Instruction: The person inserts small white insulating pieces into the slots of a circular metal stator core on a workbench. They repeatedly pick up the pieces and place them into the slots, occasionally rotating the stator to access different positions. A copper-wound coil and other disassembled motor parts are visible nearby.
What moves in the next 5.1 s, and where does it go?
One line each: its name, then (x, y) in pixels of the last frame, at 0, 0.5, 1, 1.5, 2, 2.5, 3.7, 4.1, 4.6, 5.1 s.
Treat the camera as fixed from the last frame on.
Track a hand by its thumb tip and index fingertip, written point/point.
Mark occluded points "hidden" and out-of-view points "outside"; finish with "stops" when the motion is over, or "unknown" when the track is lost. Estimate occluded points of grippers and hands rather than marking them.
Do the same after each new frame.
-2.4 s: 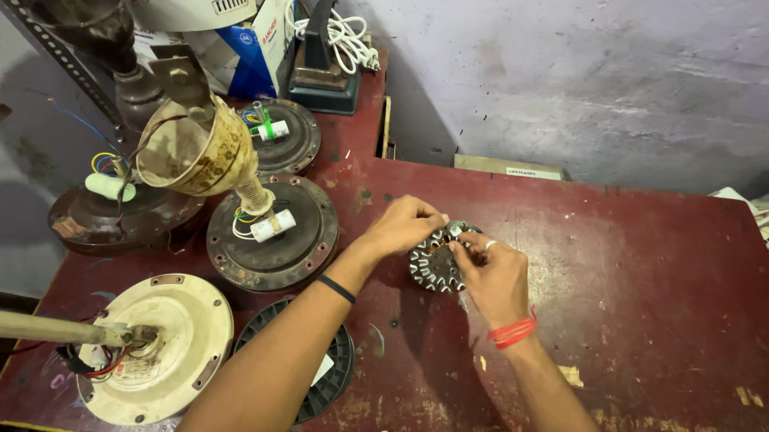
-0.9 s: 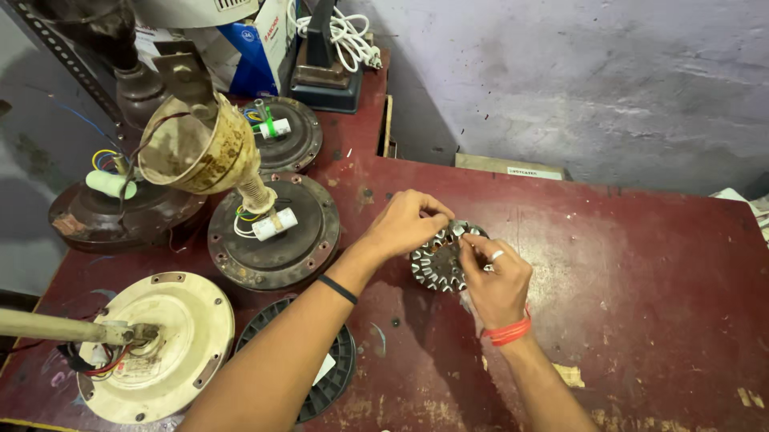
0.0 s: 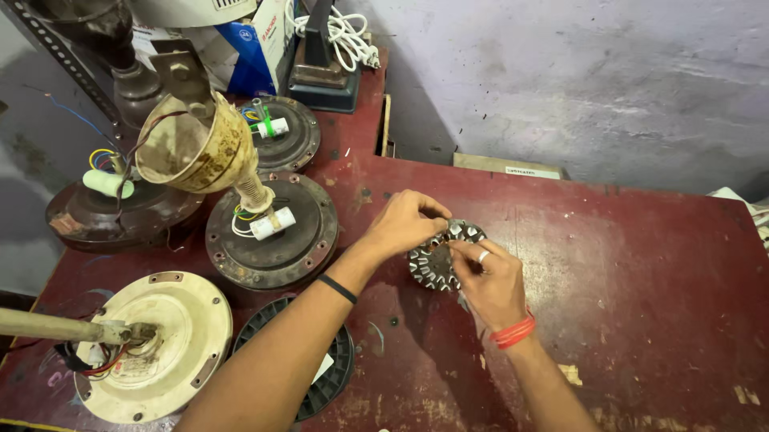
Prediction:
left hand: (442, 223)/(445, 216) (442, 219)/(445, 225) (447, 221)/(441, 234) (447, 237)/(444, 242) (449, 238)/(446, 236) (448, 240)/(451, 226) (448, 241)/(449, 220) (450, 242)/(449, 219) (454, 254)/(453, 224) (415, 231)/(411, 227)
right hand: (456, 254)/(452, 242) (455, 255)/(454, 240) (464, 248)/(463, 246) (470, 268)/(465, 268) (472, 282)/(468, 278) (471, 309)/(464, 307) (452, 254)/(462, 252) (455, 289)/(450, 290) (439, 399)/(438, 393) (398, 390)/(394, 341)

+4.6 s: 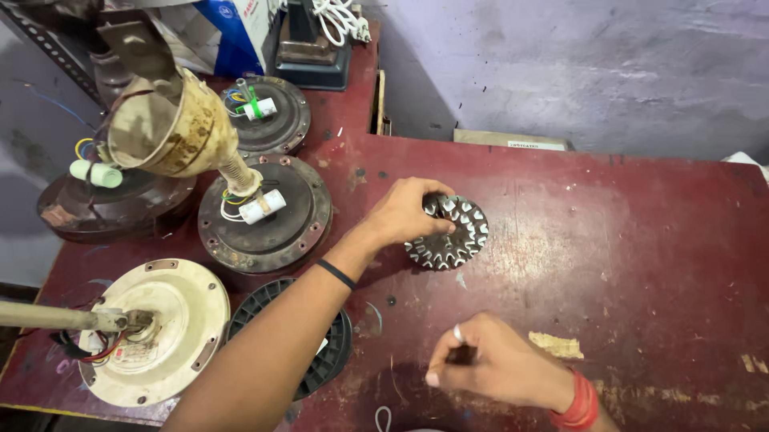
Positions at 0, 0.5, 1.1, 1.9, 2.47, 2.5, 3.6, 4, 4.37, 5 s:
black spool of copper wire: (290, 340) (290, 340) (297, 325) (368, 245) (259, 260) (269, 265) (300, 357) (297, 366) stops
left hand: (449, 230)/(448, 200) (404, 206)/(400, 202) (325, 359)/(302, 283) (327, 250)/(294, 220) (238, 278)/(196, 222) (247, 283)/(193, 220) (368, 367)/(353, 301) (432, 202)/(461, 187) (428, 192)/(454, 180) (430, 196)/(453, 188)
right hand: (434, 374)/(433, 368) (392, 366)/(387, 319) (469, 352)/(447, 351) (378, 336)/(409, 262) (470, 382)/(473, 384) (474, 401)/(472, 398) (456, 263)/(450, 262) (460, 278)/(457, 276) (469, 203)/(470, 207) (463, 190)/(468, 192)

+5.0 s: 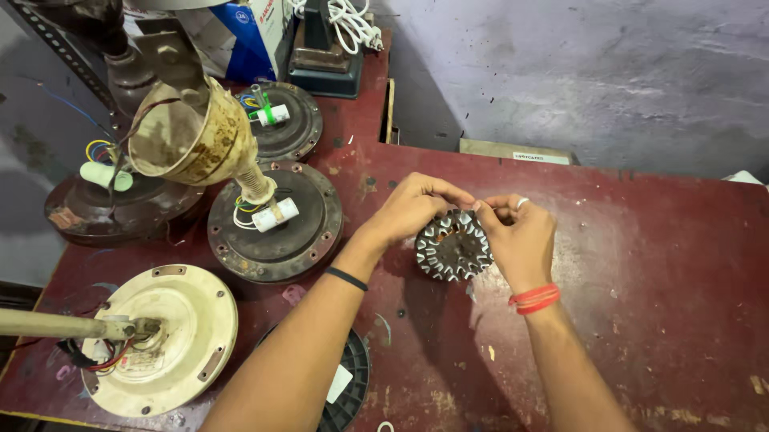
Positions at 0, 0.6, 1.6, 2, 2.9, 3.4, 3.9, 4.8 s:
left hand: (446, 209)/(470, 201) (440, 210)/(467, 202) (453, 207)/(456, 197) (457, 204)/(450, 217) (458, 202)/(454, 225) (455, 225)/(452, 224) (447, 233)/(446, 224) (458, 230)/(461, 214)
right hand: (480, 204)/(485, 206) (472, 235)/(468, 224) (460, 240)/(463, 236) (467, 240)/(467, 237) (488, 250)/(480, 250) (489, 276)/(479, 275) (503, 336)/(489, 338) (503, 271)/(513, 246)

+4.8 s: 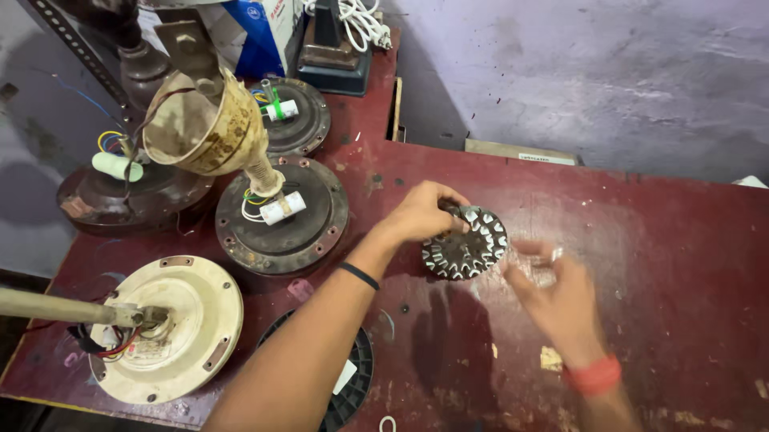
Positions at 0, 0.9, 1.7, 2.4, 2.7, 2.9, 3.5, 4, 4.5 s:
left hand: (464, 227)/(466, 211) (468, 227)/(480, 202) (456, 239)/(479, 231) (457, 222)/(478, 203) (454, 224)/(478, 206) (453, 222)/(475, 203) (450, 210)/(468, 204) (459, 212)/(457, 203) (458, 213)/(457, 214)
right hand: (508, 267)/(518, 243) (491, 237)/(498, 230) (499, 253)/(495, 258) (490, 197)/(490, 194) (487, 197)/(489, 195) (493, 204)/(502, 201) (461, 233)/(466, 224) (477, 225)/(479, 216) (491, 222)/(490, 219)

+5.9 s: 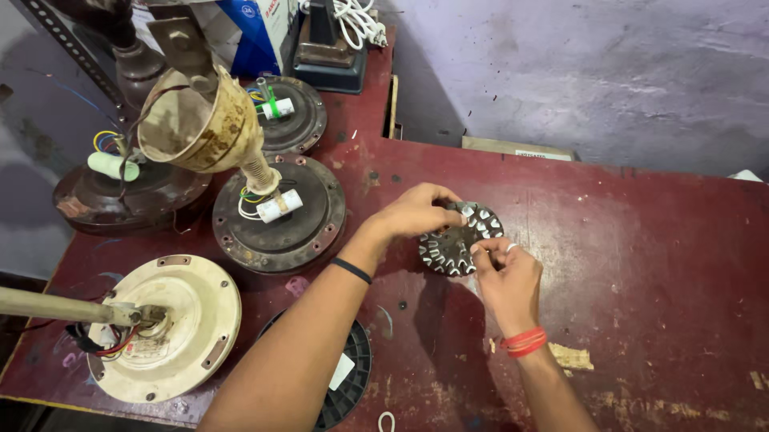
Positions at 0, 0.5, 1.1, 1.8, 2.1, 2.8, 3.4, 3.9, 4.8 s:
right hand: (476, 248)/(476, 249) (472, 260)/(472, 261) (478, 284)/(475, 285) (455, 370)/(454, 370) (469, 303)/(470, 299) (456, 262)/(455, 261) (445, 338)/(436, 345) (468, 269)/(475, 272) (484, 212)/(486, 208)

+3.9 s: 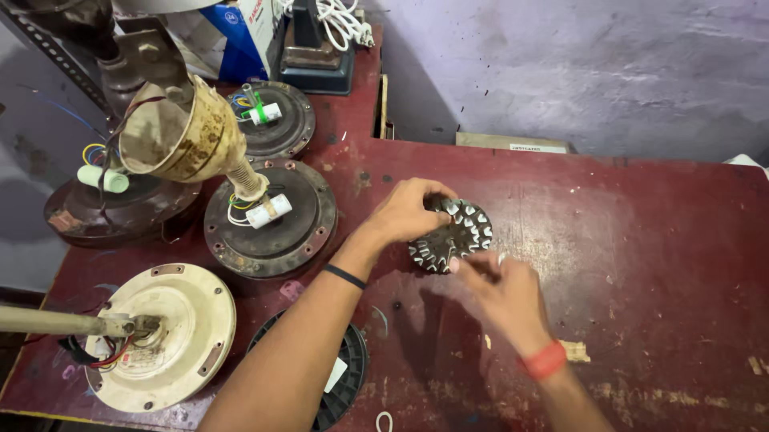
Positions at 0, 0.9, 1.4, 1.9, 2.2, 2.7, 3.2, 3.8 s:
left hand: (446, 218)/(453, 197) (438, 215)/(458, 203) (453, 204)/(448, 188) (452, 207)/(449, 197) (449, 207)/(450, 201) (447, 210)/(446, 206) (441, 198)/(436, 199) (441, 196)/(441, 191)
right hand: (456, 266)/(465, 269) (470, 208)/(472, 204) (461, 197)/(460, 190) (458, 194)/(466, 194) (458, 200)/(466, 197) (468, 204)/(472, 196) (473, 221)/(476, 215) (466, 219)/(467, 208)

